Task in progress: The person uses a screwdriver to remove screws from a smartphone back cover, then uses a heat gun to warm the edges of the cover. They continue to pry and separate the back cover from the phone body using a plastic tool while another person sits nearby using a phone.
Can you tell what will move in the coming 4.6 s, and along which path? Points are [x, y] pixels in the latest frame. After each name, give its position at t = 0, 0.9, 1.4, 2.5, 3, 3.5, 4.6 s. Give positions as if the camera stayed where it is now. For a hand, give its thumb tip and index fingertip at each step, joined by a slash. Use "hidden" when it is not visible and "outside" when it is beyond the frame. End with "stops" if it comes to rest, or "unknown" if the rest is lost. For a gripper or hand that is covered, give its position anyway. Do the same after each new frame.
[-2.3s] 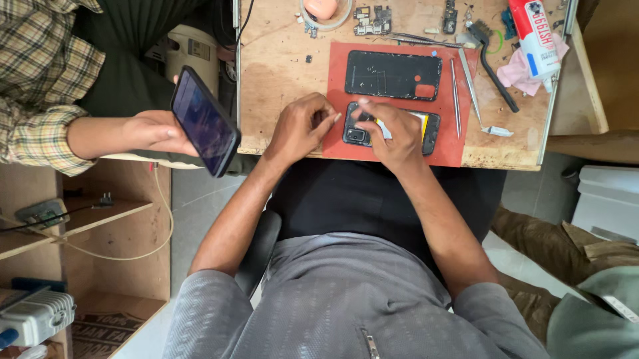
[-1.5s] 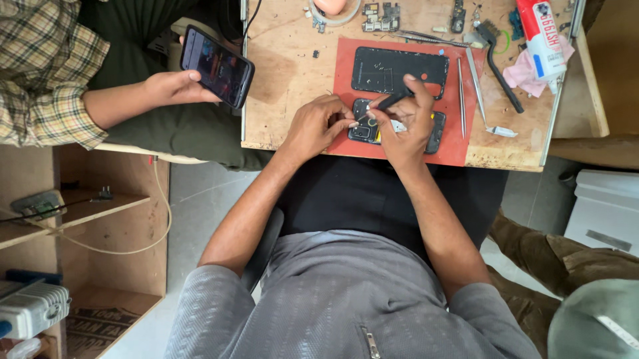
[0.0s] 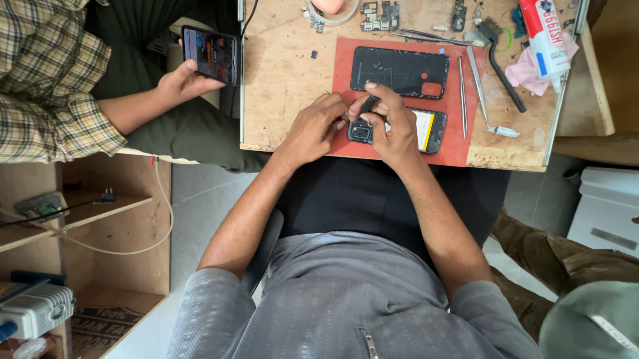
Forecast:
black precision screwdriver with pink collar: [366, 106] [364, 113] [359, 121] [360, 113] [394, 103] [397, 109] [388, 125]
left hand: [339, 125]/[345, 118] [337, 105]/[343, 98] [375, 65]/[374, 58] [372, 63]/[369, 59] [348, 108]/[336, 107] [359, 128]/[359, 124] [368, 149]/[370, 133]
right hand: [367, 111]/[370, 83] [354, 120]/[372, 90] [361, 120]/[360, 110] [349, 119]/[364, 93] [374, 109]/[417, 78] [377, 117]/[420, 87] [386, 128]/[398, 104]

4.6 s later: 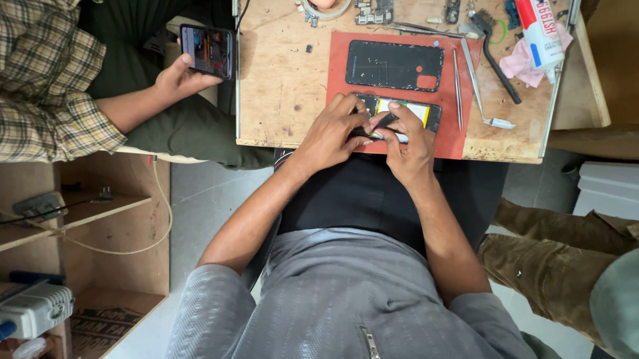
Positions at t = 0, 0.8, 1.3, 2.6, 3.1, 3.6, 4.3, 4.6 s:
black precision screwdriver with pink collar: [383, 122] [374, 126] [381, 124] [407, 114] [397, 120] [399, 119] [366, 131] [377, 129]
left hand: [364, 147]/[366, 131] [361, 145]/[365, 126] [365, 144]/[364, 131] [365, 143]/[366, 131] [364, 145]/[366, 131] [363, 144]/[365, 131] [361, 141]/[364, 124] [352, 99]/[355, 88]
right hand: [382, 125]/[393, 100] [379, 127]/[381, 111] [382, 127]/[388, 106] [395, 120]/[432, 92] [387, 125]/[418, 98] [390, 124]/[422, 97] [384, 136]/[377, 126] [376, 137]/[383, 123]

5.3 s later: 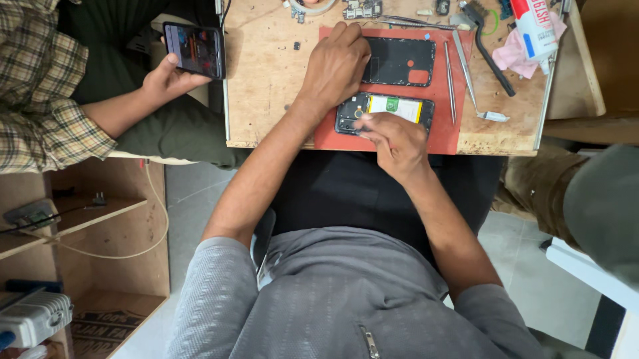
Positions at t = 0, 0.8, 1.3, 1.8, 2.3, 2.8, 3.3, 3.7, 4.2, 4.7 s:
black precision screwdriver with pink collar: [366, 126] [376, 122] [373, 129] [385, 122] [376, 129] stops
left hand: [366, 57]/[363, 54] [328, 93]/[325, 90] outside [288, 28]/[279, 29] [287, 23]/[279, 23] outside [280, 6]/[270, 6] [278, 8]/[275, 1] [281, 13]/[276, 10] [275, 19]/[270, 15]
right hand: [366, 124]/[368, 113] [362, 133]/[384, 110] [373, 130]/[379, 117] [373, 126]/[399, 108] [373, 129]/[382, 116] [367, 129]/[378, 110] [366, 130]/[374, 116] stops

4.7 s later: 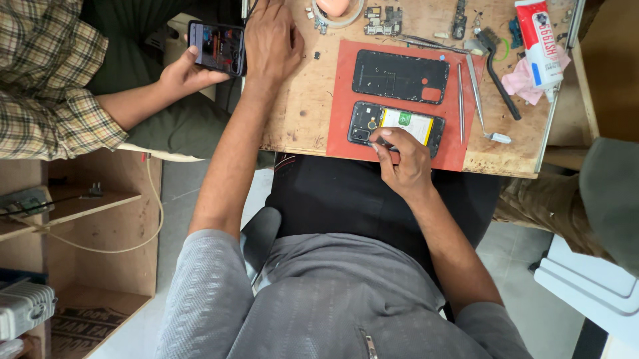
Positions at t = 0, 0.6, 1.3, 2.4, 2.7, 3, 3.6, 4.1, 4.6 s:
black precision screwdriver with pink collar: [380, 140] [381, 140] [378, 145] [380, 138] [409, 100] [393, 105] [374, 123] [375, 129] [374, 130]
left hand: [293, 27]/[289, 22] [291, 25]/[286, 21] [300, 7]/[293, 6] [338, 96]/[330, 95] [354, 127]/[343, 123] [355, 128]/[349, 123] [356, 141]/[354, 131] [353, 149]/[360, 133] [354, 149]/[358, 133]
right hand: [375, 141]/[386, 130] [375, 142]/[384, 128] [380, 140]/[383, 138] [381, 138]/[387, 126] [392, 107]/[438, 81] [375, 113]/[417, 81] [373, 127]/[384, 106] [374, 131]/[384, 115] [373, 132]/[381, 118]

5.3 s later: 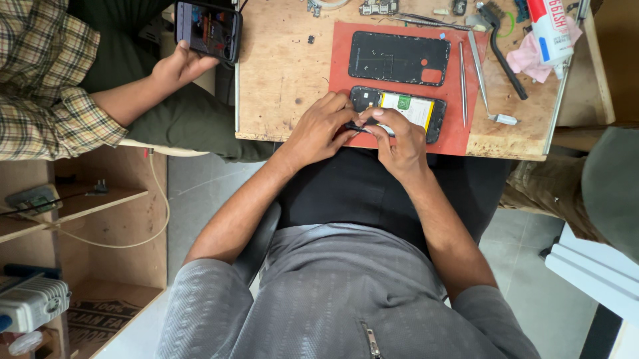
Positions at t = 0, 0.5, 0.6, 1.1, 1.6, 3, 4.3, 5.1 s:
black precision screwdriver with pink collar: [370, 121] [371, 121] [371, 121] [369, 121] [365, 125] [366, 121] [363, 120] [388, 106]
left hand: [352, 139]/[356, 121] [353, 138]/[355, 122] [353, 138]/[356, 123] [353, 138]/[355, 121] [344, 85]/[347, 78] [342, 101]/[334, 98] [342, 127]/[337, 128] [354, 132]/[347, 127]
right hand: [369, 123]/[377, 109] [368, 122]/[378, 108] [369, 122]/[378, 108] [367, 122]/[375, 108] [365, 131]/[371, 119] [351, 132]/[368, 112] [360, 127]/[370, 111] [374, 111]/[407, 80]

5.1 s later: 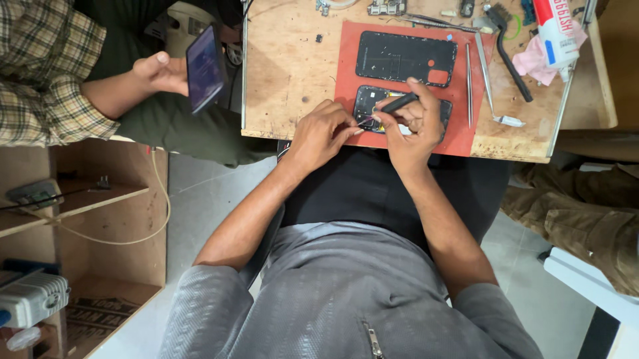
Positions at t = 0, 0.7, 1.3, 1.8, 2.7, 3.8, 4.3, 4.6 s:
black precision screwdriver with pink collar: [392, 106] [380, 114] [365, 121] [358, 121] [362, 114] hidden [358, 113] [355, 113]
left hand: [358, 131]/[351, 126] [348, 133]/[355, 124] [343, 131]/[355, 122] [342, 136]/[351, 122] [340, 127]/[349, 112] stops
right hand: [378, 111]/[412, 80] [379, 115]/[386, 94] [371, 117]/[370, 107] [369, 121]/[364, 111] [357, 121]/[363, 102] [359, 125]/[352, 113] [350, 123]/[357, 98] [350, 120]/[355, 97]

